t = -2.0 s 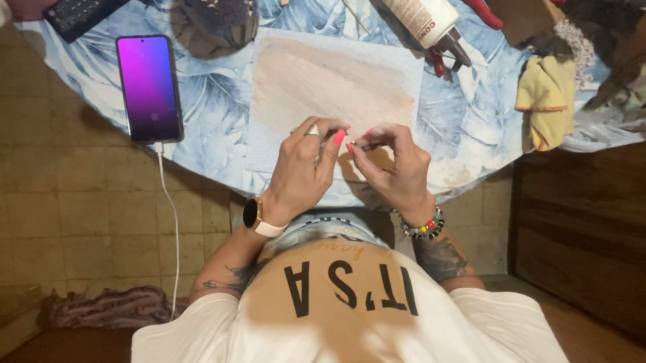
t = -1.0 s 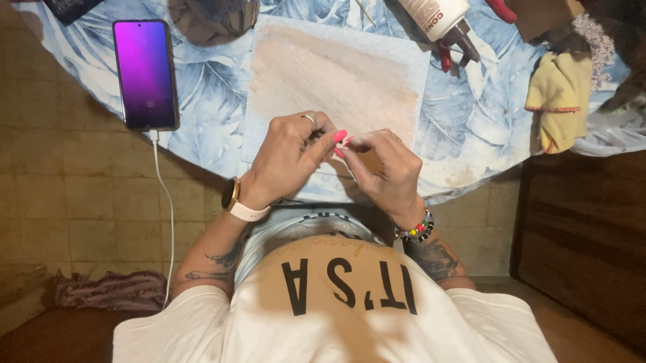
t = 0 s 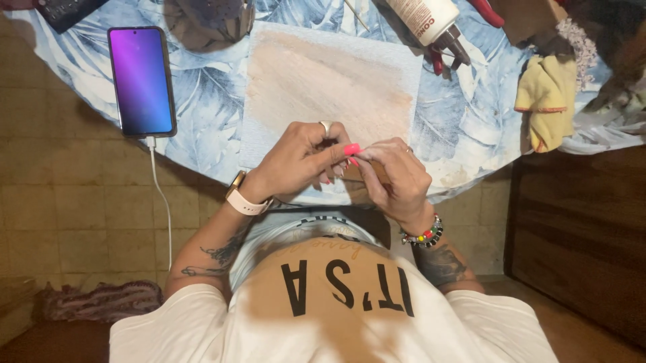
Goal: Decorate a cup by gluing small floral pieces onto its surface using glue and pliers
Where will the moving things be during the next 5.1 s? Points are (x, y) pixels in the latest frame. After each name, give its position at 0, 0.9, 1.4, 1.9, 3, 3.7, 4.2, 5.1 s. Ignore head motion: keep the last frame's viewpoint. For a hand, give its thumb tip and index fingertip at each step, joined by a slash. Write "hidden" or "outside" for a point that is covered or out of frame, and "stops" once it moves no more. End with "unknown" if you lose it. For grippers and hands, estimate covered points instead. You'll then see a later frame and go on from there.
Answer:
red-handled tile nippers: (485, 10) outside (503, 125) (456, 166) (434, 181) (438, 184) (453, 189) (498, 134)
tiny black tile piece: (353, 158) (344, 125) (361, 123) (384, 143) (401, 159) (403, 162) (422, 164) hidden
left hand: (352, 148)/(347, 161) (343, 110)/(333, 135) (359, 108)/(345, 132) (385, 124)/(381, 139) (401, 146)/(397, 155) (400, 151)/(400, 158) (421, 153)/(426, 158) (427, 156)/(422, 165)
right hand: (355, 156)/(359, 157) outside (442, 152)/(559, 121) (458, 194)/(452, 177) (447, 209)/(429, 180) (451, 212)/(435, 193) (464, 218)/(452, 199) (478, 159)/(513, 132)

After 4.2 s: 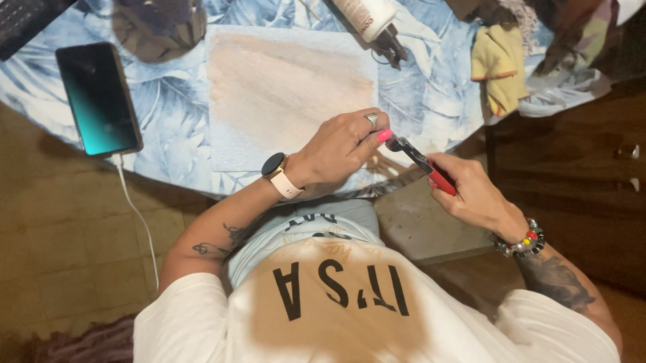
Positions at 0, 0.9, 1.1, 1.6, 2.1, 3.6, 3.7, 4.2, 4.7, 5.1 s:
red-handled tile nippers: (424, 164) (457, 106) (451, 85) stops
tiny black tile piece: (389, 142) hidden hidden hidden hidden (281, 141) (280, 141) (271, 140) (282, 141) (282, 144)
left hand: (385, 132)/(391, 137) (392, 134)/(389, 144) (367, 134)/(362, 145) (292, 133)/(296, 150) (254, 129)/(275, 146) (274, 152)/(275, 138) (273, 151)/(274, 138) (268, 146)/(267, 135) (273, 148)/(274, 139) (272, 151)/(272, 145)
right hand: (439, 190)/(425, 175) (444, 133)/(470, 102) (437, 106)/(474, 79) (301, 155)/(293, 126) (274, 150)/(263, 121) (294, 136)/(315, 117) (293, 137)/(313, 119) (290, 121)/(288, 144) (288, 137)/(295, 160) (289, 140)/(299, 161)

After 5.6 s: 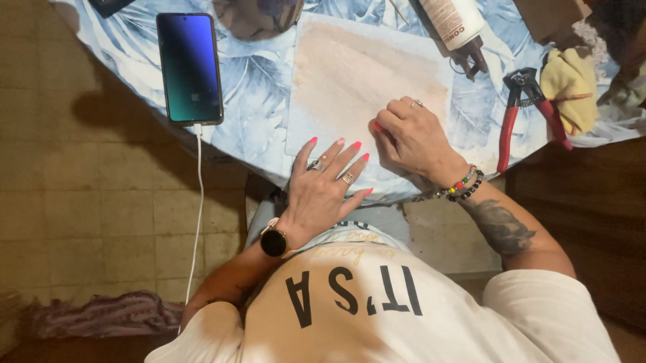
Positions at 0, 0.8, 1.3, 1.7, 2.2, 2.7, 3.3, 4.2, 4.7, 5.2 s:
left hand: (368, 186)/(368, 159) (366, 196)/(363, 158) (368, 195)/(363, 159) (368, 197)/(364, 160) (376, 167)/(388, 147) (379, 163)/(386, 147) (371, 173)/(372, 155) (361, 179)/(362, 151) (387, 164)/(393, 143) (378, 161)/(384, 140)
right hand: (376, 129)/(386, 127) (322, 99)/(330, 106) (326, 104)/(334, 105) (391, 156)/(396, 155) (391, 151)/(386, 163) (392, 149)/(383, 165) (383, 148)/(385, 155) (393, 158)/(397, 160) (395, 145)/(381, 156) (393, 147)/(387, 162)

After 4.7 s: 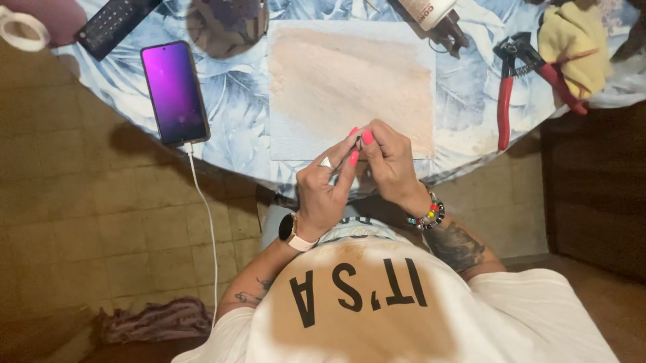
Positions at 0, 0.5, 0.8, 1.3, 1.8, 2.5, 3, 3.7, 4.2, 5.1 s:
cup with purple floral mosaic: (228, 22) (228, 22) (228, 22) outside outside (335, 47) (323, 7) (308, 19) (299, 17) (298, 12)
white glue bottle: (428, 10) (428, 10) (428, 10) (428, 10) (428, 10) (428, 10) (428, 10) outside outside outside
left hand: (354, 156)/(356, 134) (342, 154)/(346, 132) (229, 72)/(204, 30) (235, 22)/outside outside (323, 16)/(337, 32) outside outside outside outside
right hand: (364, 135)/(356, 148) (359, 139)/(359, 154) (384, 133)/(393, 157) (377, 136)/(375, 130) (422, 111)/(418, 115) (440, 101)/(450, 94) (442, 29)/(456, 17) (529, 41)/outside (501, 55)/outside (452, 30)/outside

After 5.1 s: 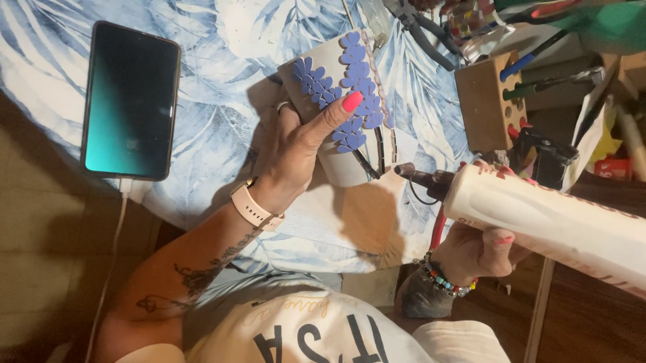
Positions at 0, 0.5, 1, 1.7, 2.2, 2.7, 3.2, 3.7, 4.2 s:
cup with purple floral mosaic: (341, 107) (336, 105) (336, 106) (348, 107) (358, 108) (364, 119) (363, 123) (363, 127) (378, 124)
white glue bottle: (545, 222) (536, 218) (535, 218) (532, 163) (454, 111) stops
tiny black tile piece: hidden hidden hidden hidden hidden (419, 202) (416, 201) (418, 212) (407, 194)
left hand: (354, 98)/(347, 102) (349, 97)/(344, 96) (350, 98)/(344, 96) (356, 101)/(335, 67) (360, 110)/(352, 86) (366, 115)/(360, 92) (369, 118)/(362, 91) (369, 122)/(354, 93) (402, 99)/(373, 101)
right hand: (507, 238)/(533, 187) (497, 229)/(536, 187) (501, 230)/(527, 183) (544, 178)/(522, 136) (434, 132)/(468, 113) (420, 209)/(425, 205) (417, 206)/(419, 203) (423, 211)/(427, 210) (404, 193)/(416, 194)

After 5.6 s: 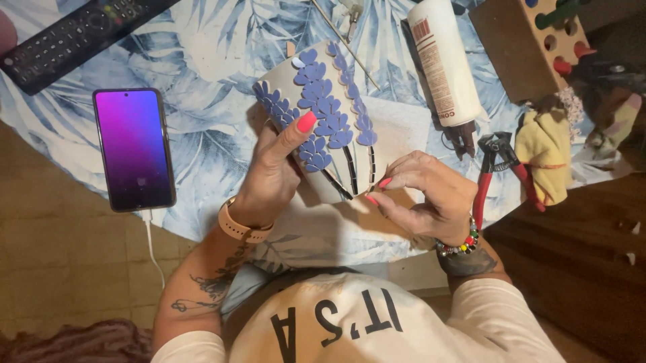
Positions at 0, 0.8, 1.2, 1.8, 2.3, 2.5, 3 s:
cup with purple floral mosaic: (319, 121) (320, 120) (316, 122) (311, 124) (310, 125) (320, 131) (342, 158)
left hand: (311, 103)/(311, 98) (310, 116)/(309, 92) (312, 109)/(310, 94) (309, 104)/(304, 96) (312, 104)/(309, 98) (316, 109)/(317, 104) (337, 137)/(337, 127)
right hand: (372, 191)/(387, 186) (372, 190)/(385, 184) (386, 199)/(384, 195) (382, 201)/(381, 194) (391, 203)/(385, 190) (389, 206)/(391, 185) (364, 241)/(375, 216)

